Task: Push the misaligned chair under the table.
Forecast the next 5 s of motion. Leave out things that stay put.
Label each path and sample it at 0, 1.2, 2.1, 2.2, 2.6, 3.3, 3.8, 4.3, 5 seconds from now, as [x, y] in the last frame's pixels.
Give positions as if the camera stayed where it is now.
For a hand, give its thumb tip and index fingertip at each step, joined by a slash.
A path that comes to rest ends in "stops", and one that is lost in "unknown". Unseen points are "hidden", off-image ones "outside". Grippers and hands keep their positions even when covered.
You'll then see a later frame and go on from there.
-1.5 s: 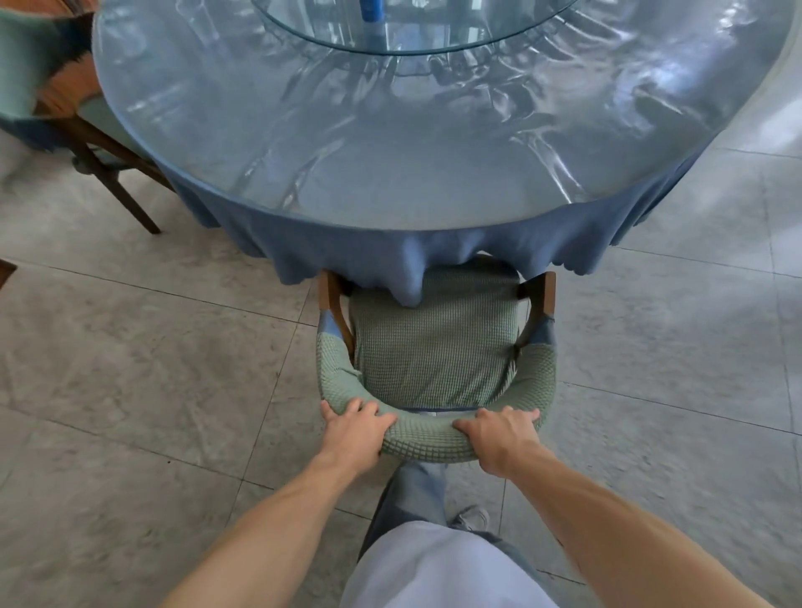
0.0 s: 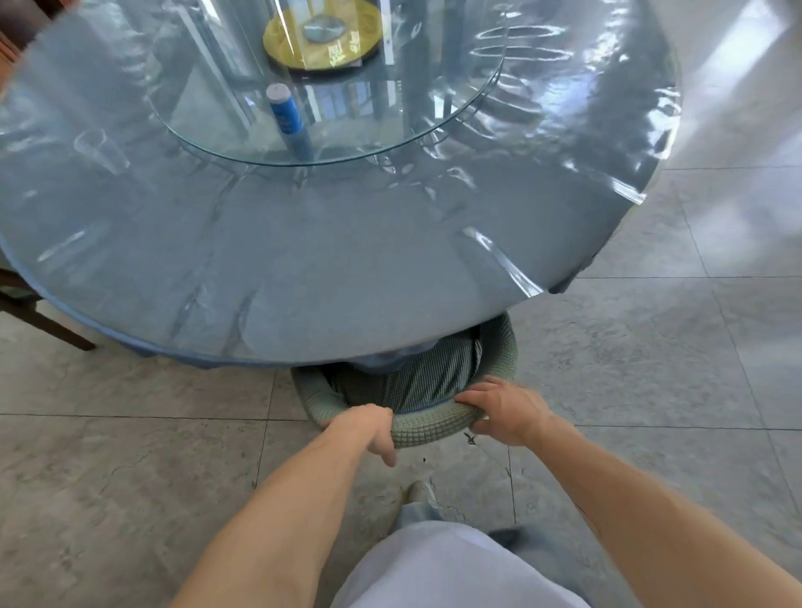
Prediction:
green armchair with wooden legs: [414, 389] [632, 311] stops
left hand: [393, 469]/[384, 433] [731, 240]/[710, 232] [758, 63]/[734, 68] [771, 47]/[745, 54] outside outside outside outside outside
right hand: [467, 424]/[453, 397] outside outside outside outside outside outside outside outside

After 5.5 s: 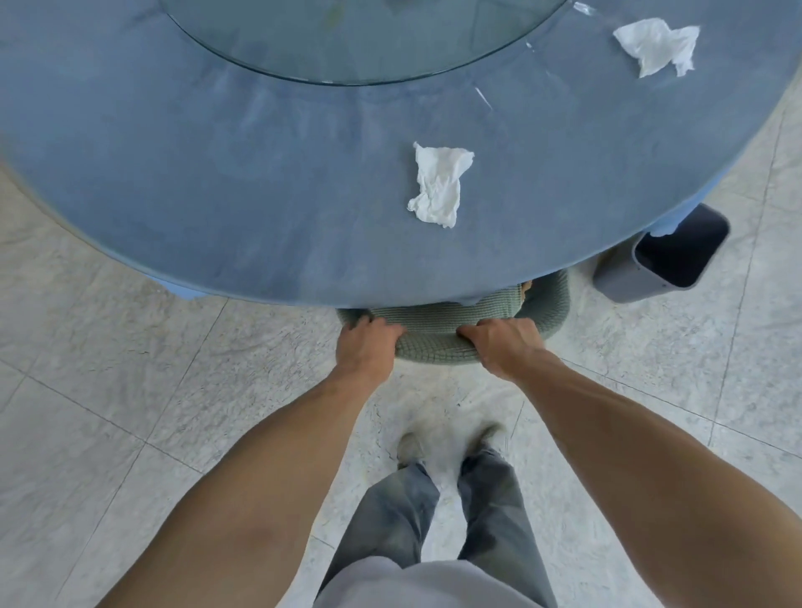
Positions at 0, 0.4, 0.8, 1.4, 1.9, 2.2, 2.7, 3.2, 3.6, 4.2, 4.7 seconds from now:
green armchair with wooden legs: [445, 326] [447, 322] [474, 318] [576, 251] stops
left hand: [380, 343]/[403, 328] [379, 344]/[389, 318] [448, 344]/[442, 331] [752, 351]/[741, 325] outside outside outside outside outside outside outside
right hand: [482, 338]/[461, 332] [483, 331]/[457, 320] [539, 349]/[520, 317] outside outside outside outside outside outside outside outside

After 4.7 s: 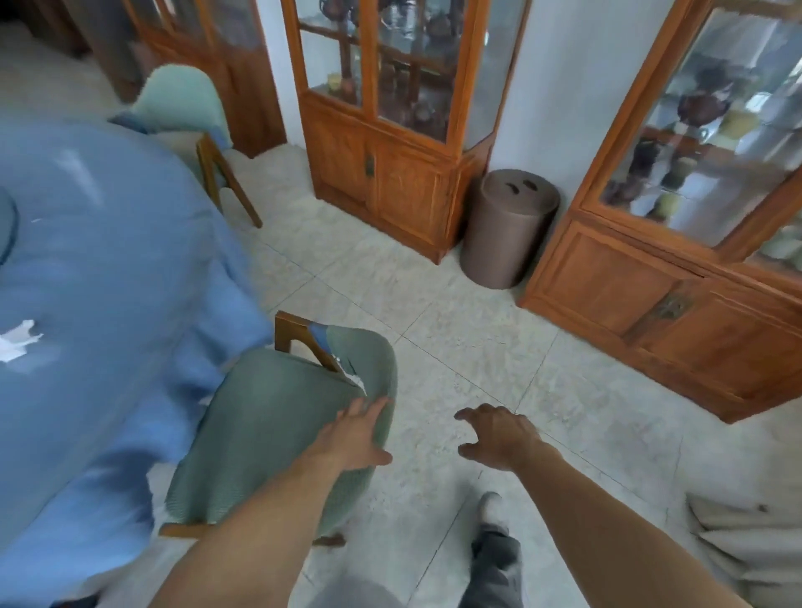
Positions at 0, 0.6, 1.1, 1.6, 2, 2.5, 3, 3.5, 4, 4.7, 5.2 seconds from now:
green armchair with wooden legs: [282, 429] [297, 425] [303, 422] [254, 407] [216, 391] [207, 389] [205, 378] [182, 437] [182, 437] hidden hidden
left hand: [390, 457]/[383, 394] [394, 455]/[349, 424] [376, 458]/[348, 456] [297, 446]/[275, 442] [204, 423]/[190, 420] [169, 405]/[154, 408] [202, 368]/[187, 366] [276, 259]/[266, 266] [312, 189]/[303, 193] [267, 144]/[259, 147] [254, 117]/[248, 122]
right hand: [459, 445]/[455, 409] [446, 367]/[420, 350] [396, 384]/[367, 389] [325, 371]/[303, 381] [248, 344]/[224, 354] [216, 326]/[199, 338] [237, 305]/[223, 310] [318, 231]/[309, 227] [352, 174]/[346, 174] [301, 133]/[300, 135] [278, 105]/[278, 108]

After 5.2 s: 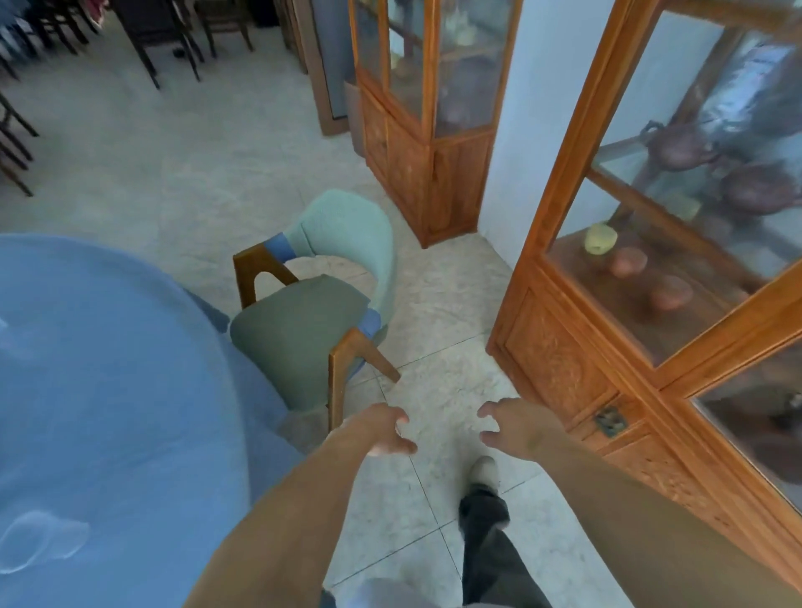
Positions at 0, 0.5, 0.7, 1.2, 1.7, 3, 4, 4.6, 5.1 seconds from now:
green armchair with wooden legs: [317, 317] [317, 317] [317, 317] [317, 317] [321, 296] [310, 311] [245, 354] [229, 355] [260, 357]
left hand: [417, 447]/[406, 418] [453, 293]/[442, 285] [440, 260]/[429, 256] [374, 213]/[362, 218] [352, 222]/[339, 241] [362, 234]/[342, 242] [246, 309]/[237, 314] [228, 314]/[222, 318] [169, 295]/[158, 314]
right hand: [480, 429]/[478, 408] [500, 292]/[495, 283] [486, 260]/[480, 253] [402, 193]/[390, 188] [348, 201]/[330, 209] [335, 215]/[335, 232] [223, 277]/[223, 293] [203, 274]/[197, 291] [139, 252]/[134, 265]

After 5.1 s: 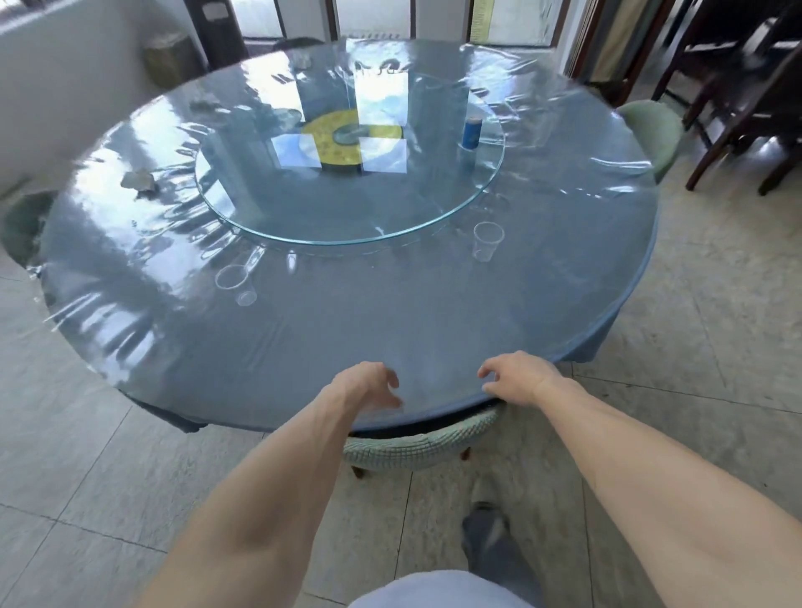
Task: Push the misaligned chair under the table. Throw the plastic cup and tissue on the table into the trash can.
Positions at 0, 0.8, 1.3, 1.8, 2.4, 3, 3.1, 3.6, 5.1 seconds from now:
clear plastic cup: [486, 241] [486, 241] [439, 249] [324, 292] [312, 307] [232, 359] [206, 378] [18, 447] outside
clear plastic cup: [236, 285] [236, 285] [236, 285] [235, 285] [242, 300] [170, 377] [142, 395] outside outside
left hand: [401, 398]/[397, 381] [403, 309]/[391, 300] [301, 299]/[288, 283] [233, 299]/[228, 273] [243, 308]/[234, 286] [168, 373]/[148, 365] [141, 390]/[122, 383] outside outside
right hand: [486, 380]/[480, 370] [487, 256]/[482, 220] [441, 255]/[429, 242] [321, 301]/[316, 283] [307, 314]/[305, 291] [235, 375]/[224, 348] [212, 392]/[201, 366] [19, 475]/[14, 439] outside

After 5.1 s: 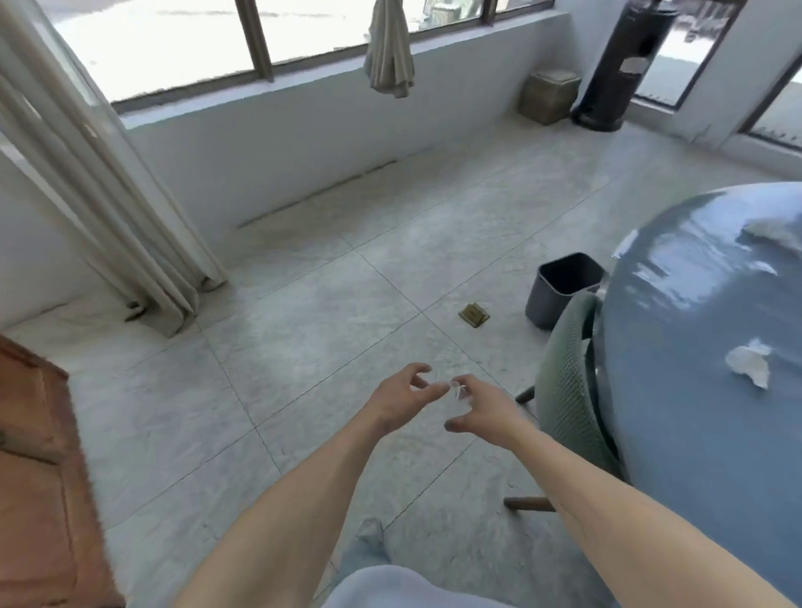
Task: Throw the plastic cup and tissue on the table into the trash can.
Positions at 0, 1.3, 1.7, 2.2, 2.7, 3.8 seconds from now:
clear plastic cup: [462, 392] [742, 371] [777, 417] [727, 387] [673, 275] [686, 204]
clear plastic cup: [455, 391] [748, 358] [784, 403] [734, 375] [674, 262] [689, 193]
small crumpled white tissue: [749, 362] [749, 362] [749, 362] [692, 340] [639, 236] [690, 173]
left hand: [447, 383]/[432, 370] [710, 340]/[703, 333] [730, 371]/[785, 374] [696, 327]/[701, 340] [634, 222]/[639, 229] [688, 165]/[711, 171]
right hand: [444, 424]/[451, 378] [723, 366]/[753, 376] [751, 399]/[784, 427] [705, 367]/[731, 396] [652, 264]/[678, 283] [675, 196]/[698, 211]

